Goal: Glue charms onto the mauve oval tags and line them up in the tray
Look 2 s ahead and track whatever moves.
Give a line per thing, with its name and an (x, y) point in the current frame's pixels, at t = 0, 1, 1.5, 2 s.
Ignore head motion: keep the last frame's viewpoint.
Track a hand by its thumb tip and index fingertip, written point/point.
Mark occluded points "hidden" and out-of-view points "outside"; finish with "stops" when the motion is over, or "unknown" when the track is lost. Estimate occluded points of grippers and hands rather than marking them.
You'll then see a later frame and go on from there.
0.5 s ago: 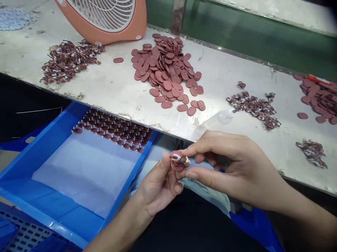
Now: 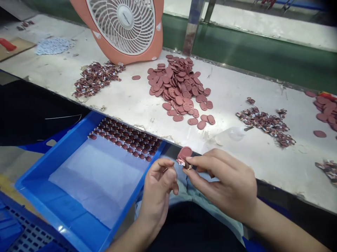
mauve oval tag: (185, 155) (89, 140) (92, 139) (98, 137)
brown and white charm: (184, 163) (86, 140) (90, 138) (96, 136)
left hand: (173, 166)/(174, 163) (91, 141)/(88, 141) (96, 139)/(92, 139) (83, 125)/(73, 122)

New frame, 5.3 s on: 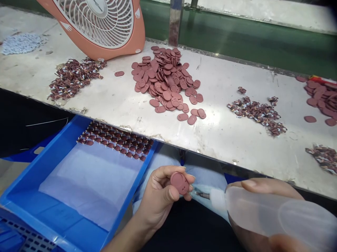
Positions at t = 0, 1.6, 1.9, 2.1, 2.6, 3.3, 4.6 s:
clear glue bottle: (274, 213) hidden (237, 148) (232, 136) (217, 133) stops
mauve oval tag: (180, 183) (180, 182) (165, 174) (165, 170) (164, 169) (192, 181) (193, 193)
brown and white charm: hidden hidden hidden hidden hidden (282, 139) (203, 194)
left hand: (175, 193)/(182, 172) (179, 189)/(182, 171) (168, 174)/(165, 161) (165, 172)/(162, 157) (162, 171)/(160, 155) (195, 180)/(191, 169) (189, 189)/(195, 196)

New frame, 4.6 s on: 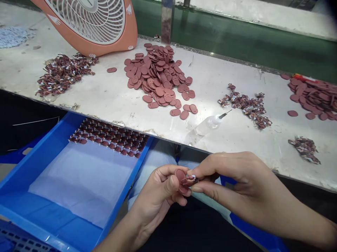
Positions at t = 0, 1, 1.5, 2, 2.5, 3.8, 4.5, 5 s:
mauve oval tag: (182, 180) (181, 178) (183, 185) (183, 199) (176, 182) (184, 189) (173, 176) (171, 175)
brown and white charm: (190, 180) (187, 178) (194, 196) (190, 197) (186, 198) hidden (175, 170) (173, 169)
left hand: (177, 176)/(185, 184) (178, 172)/(184, 176) (188, 195)/(188, 179) (199, 220)/(185, 187) (181, 192)/(181, 175) (191, 205)/(186, 178) (162, 166)/(177, 168) (161, 164)/(173, 171)
right hand: (196, 187)/(192, 189) (193, 184)/(188, 184) (204, 206)/(191, 201) unknown

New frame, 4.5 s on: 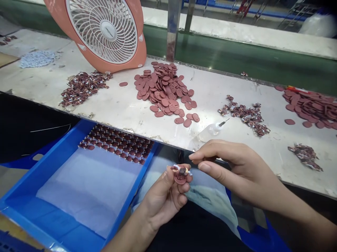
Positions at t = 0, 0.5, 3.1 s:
left hand: (171, 167)/(183, 170) (170, 165)/(180, 173) (99, 132)/(90, 127)
right hand: (200, 165)/(193, 162) (188, 175)/(181, 169) unknown

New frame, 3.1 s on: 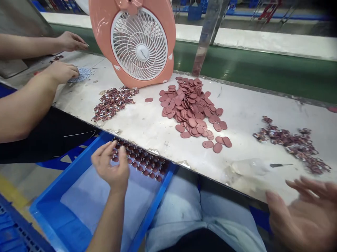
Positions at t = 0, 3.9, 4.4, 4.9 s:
clear glue bottle: (250, 168) hidden hidden outside
left hand: (125, 149)/(117, 143) outside/(225, 224) stops

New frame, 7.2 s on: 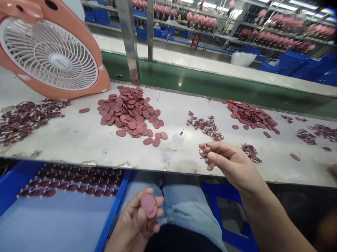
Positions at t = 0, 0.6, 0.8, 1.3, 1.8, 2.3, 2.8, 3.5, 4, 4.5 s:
mauve oval tag: (149, 206) (158, 219) (157, 219) (158, 217) (159, 212) stops
brown and white charm: (205, 152) (167, 210) (165, 211) (165, 215) (164, 212) (164, 210) (164, 213) (163, 212) (163, 213) (162, 216)
left hand: (148, 207)/(149, 193) (153, 218)/(162, 207) (151, 219)/(162, 210) (153, 217)/(163, 210) (155, 209)/(164, 209) (157, 205)/(164, 208) (156, 208)/(161, 215) (157, 207)/(161, 214) (157, 207)/(162, 211) (156, 210)/(162, 209)
right hand: (206, 154)/(201, 151) (174, 218)/(161, 205) (171, 220)/(162, 215) (172, 224)/(165, 223) (171, 213)/(164, 217) (170, 210)/(164, 216) (170, 216)/(168, 226) (169, 213)/(169, 227) (169, 213)/(168, 227) (169, 218)/(164, 229)

